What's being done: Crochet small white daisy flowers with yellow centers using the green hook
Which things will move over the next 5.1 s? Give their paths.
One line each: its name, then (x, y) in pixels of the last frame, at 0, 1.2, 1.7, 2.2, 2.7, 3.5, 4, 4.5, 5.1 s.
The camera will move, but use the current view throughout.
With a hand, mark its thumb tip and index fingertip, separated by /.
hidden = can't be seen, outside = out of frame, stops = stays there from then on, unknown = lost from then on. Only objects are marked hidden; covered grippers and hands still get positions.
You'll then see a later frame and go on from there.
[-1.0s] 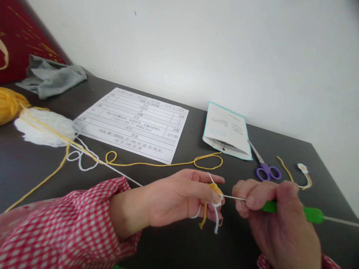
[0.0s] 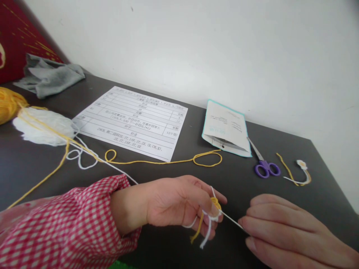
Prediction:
green crochet hook: hidden (294, 208) (276, 194) (249, 230) (251, 243) (254, 252) (328, 255) (255, 254) (327, 239)
white and yellow crochet daisy: (215, 208) (215, 198) (217, 200) (217, 214) (217, 223) (216, 227) stops
left hand: (221, 218)/(234, 204) (235, 215)/(231, 186) (231, 213)/(238, 190) (221, 227)/(233, 212) (225, 246)/(241, 228) (223, 248)/(242, 234) (231, 256)/(244, 235) (230, 258)/(245, 237) (236, 257)/(248, 238)

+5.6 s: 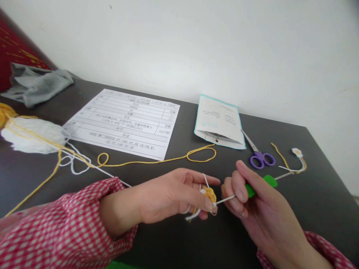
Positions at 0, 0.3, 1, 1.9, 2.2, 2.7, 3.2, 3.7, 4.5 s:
green crochet hook: (261, 186) (274, 193) (230, 229) (237, 238) (304, 224) (237, 244) (308, 225) (280, 194) (249, 187)
white and yellow crochet daisy: (209, 197) (205, 192) (206, 207) (207, 218) (208, 221) (207, 220) (208, 226) (209, 203) (202, 177)
left hand: (225, 212)/(227, 186) (216, 202)/(225, 175) (210, 220)/(229, 207) (210, 236)/(235, 222) (210, 241)/(236, 225) (210, 240)/(238, 228) (208, 248)/(217, 240) (220, 217)/(234, 199) (223, 183)/(210, 148)
right hand: (237, 164)/(243, 201) (254, 163)/(245, 205) outside/(230, 264) unknown

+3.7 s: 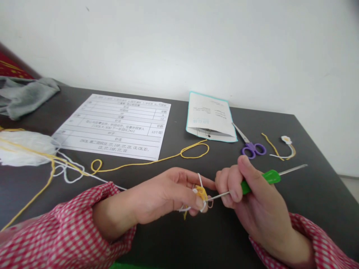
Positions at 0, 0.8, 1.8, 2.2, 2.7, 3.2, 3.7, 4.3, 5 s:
green crochet hook: (263, 181) (235, 178) (241, 181) (242, 180) (241, 182) (241, 174) (252, 176) (256, 171) (254, 173)
white and yellow crochet daisy: (201, 197) (193, 173) (194, 172) (196, 173) (198, 171) (200, 174) (201, 173) (207, 175) (207, 178)
left hand: (211, 209)/(225, 190) (211, 176)/(201, 144) (217, 191)/(201, 138) (205, 168)/(203, 143) (205, 171)/(201, 140) (207, 174)/(203, 143) (206, 172)/(201, 141) (201, 174)/(207, 149) (204, 170)/(207, 146)
right hand: (244, 155)/(237, 203) (227, 153)/(214, 174) (200, 172)/(220, 172) (202, 170)/(222, 172) (200, 175)/(219, 171) (208, 168)/(219, 170) (205, 181)/(220, 174) (219, 182)/(226, 171) (219, 185)/(224, 172)

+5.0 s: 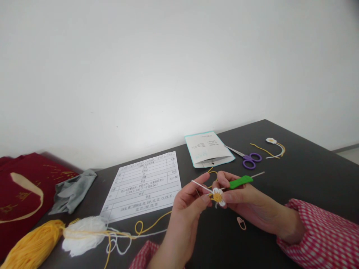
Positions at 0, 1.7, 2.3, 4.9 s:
green crochet hook: (240, 182) (261, 232) (252, 194) (277, 209)
white and yellow crochet daisy: (218, 197) (219, 201) (224, 203) (228, 233)
left hand: (213, 192)/(209, 175) (226, 201)/(208, 171) (227, 204)/(209, 171) (232, 236)/(229, 190)
right hand: (223, 197)/(227, 189) (236, 224)/(239, 232) (239, 178)/(244, 211) (270, 191)/(275, 230)

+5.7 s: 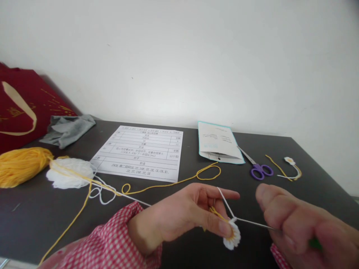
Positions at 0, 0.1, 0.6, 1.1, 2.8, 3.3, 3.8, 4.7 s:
green crochet hook: (311, 211) (310, 206) (266, 198) (280, 217) hidden (252, 233) (260, 247) (265, 228)
white and yellow crochet daisy: (231, 235) (229, 228) (226, 207) (231, 213) (233, 214) (221, 196) (219, 187) (221, 190)
left hand: (240, 239)/(244, 198) (242, 234)/(243, 198) (243, 213)/(215, 165) (244, 217)/(231, 179) (245, 217)/(230, 182) (223, 195)/(220, 181) (220, 186)/(204, 161) (220, 175)/(212, 161)

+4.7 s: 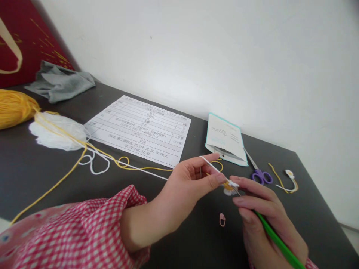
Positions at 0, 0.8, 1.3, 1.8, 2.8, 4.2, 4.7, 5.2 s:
green crochet hook: (275, 238) (274, 241) (283, 253) (293, 241) (311, 219) (285, 209) (269, 201) (249, 193)
white and yellow crochet daisy: (230, 188) (233, 189) (232, 188) (231, 198) (232, 228) (225, 191) (223, 185) (219, 185)
left hand: (238, 173)/(223, 156) (245, 186)/(232, 154) (245, 196)/(214, 146) (244, 206)/(223, 161) (241, 233)/(242, 199) (246, 190)/(221, 156) (240, 185)/(214, 152) (227, 187)/(216, 145)
right hand: (238, 205)/(231, 204) (238, 210)/(233, 209) (254, 231)/(232, 207) unknown

